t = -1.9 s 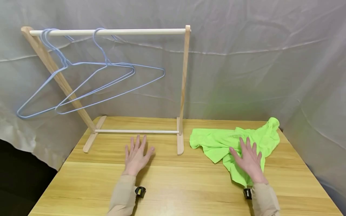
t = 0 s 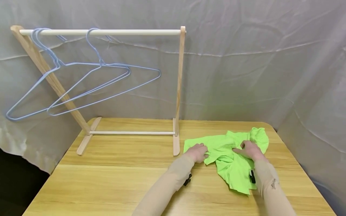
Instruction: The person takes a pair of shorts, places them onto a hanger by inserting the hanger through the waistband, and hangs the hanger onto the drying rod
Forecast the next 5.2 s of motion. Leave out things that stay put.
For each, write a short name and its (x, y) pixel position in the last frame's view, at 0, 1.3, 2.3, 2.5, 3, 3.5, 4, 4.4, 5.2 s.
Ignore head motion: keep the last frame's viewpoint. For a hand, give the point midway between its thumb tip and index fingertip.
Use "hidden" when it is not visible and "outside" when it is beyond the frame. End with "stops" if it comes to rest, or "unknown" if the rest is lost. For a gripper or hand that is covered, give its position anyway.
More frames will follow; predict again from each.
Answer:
neon green shorts: (230, 152) (198, 176) (184, 178) (184, 178) (184, 173) (184, 178) stops
left hand: (209, 156) (172, 183) (177, 164) (174, 157) (152, 137) (154, 148) (154, 155) (154, 151) (154, 150)
right hand: (238, 150) (213, 167) (202, 168) (207, 164) (222, 156) (214, 156) (213, 153) (210, 151) (213, 157)

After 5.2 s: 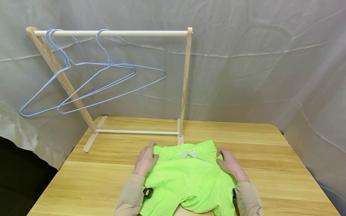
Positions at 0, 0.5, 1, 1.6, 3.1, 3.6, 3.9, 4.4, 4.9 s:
neon green shorts: (188, 179) (187, 178) (187, 174) (187, 176) (186, 177) (187, 168) (183, 148) (184, 156) (185, 163)
left hand: (159, 149) (157, 144) (154, 142) (156, 141) (156, 139) (151, 128) (146, 110) (148, 133) (151, 145)
right hand: (217, 158) (222, 148) (223, 144) (218, 157) (212, 156) (221, 132) (231, 115) (229, 139) (227, 146)

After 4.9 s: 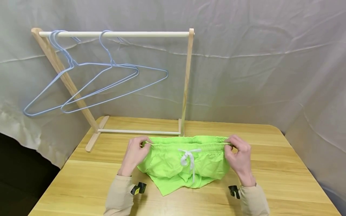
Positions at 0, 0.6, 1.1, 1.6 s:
left hand: (152, 144) (151, 143) (109, 100) unknown

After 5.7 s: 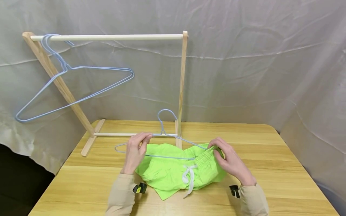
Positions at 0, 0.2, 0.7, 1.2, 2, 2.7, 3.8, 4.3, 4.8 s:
neon green shorts: (181, 169) (181, 169) (182, 168) (183, 168) (184, 170) (188, 170) (194, 170) stops
light blue wire hanger: (164, 146) (165, 147) (172, 147) (178, 150) (186, 153) (193, 155) (206, 149) (207, 148) (208, 147)
left hand: (153, 137) (155, 137) (160, 140) (166, 142) (174, 145) (181, 148) (183, 156) (181, 159) (169, 161)
right hand: (213, 150) (213, 148) (213, 144) (212, 145) (210, 147) (205, 148) (215, 142) (216, 141) (219, 140)

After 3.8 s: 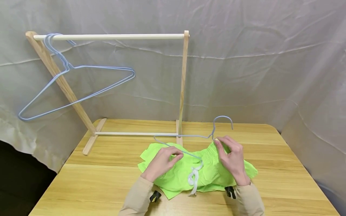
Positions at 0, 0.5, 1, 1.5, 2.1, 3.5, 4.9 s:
neon green shorts: (195, 170) (195, 169) (194, 168) (194, 167) (190, 168) (189, 171) (183, 169)
light blue wire hanger: (207, 148) (207, 147) (209, 146) (213, 143) (207, 150) (193, 156) (178, 146)
left hand: (184, 155) (181, 159) (170, 160) (162, 147) (145, 144) (178, 153) (160, 139)
right hand: (216, 141) (217, 141) (219, 140) (223, 139) (216, 144) (198, 150) (212, 145)

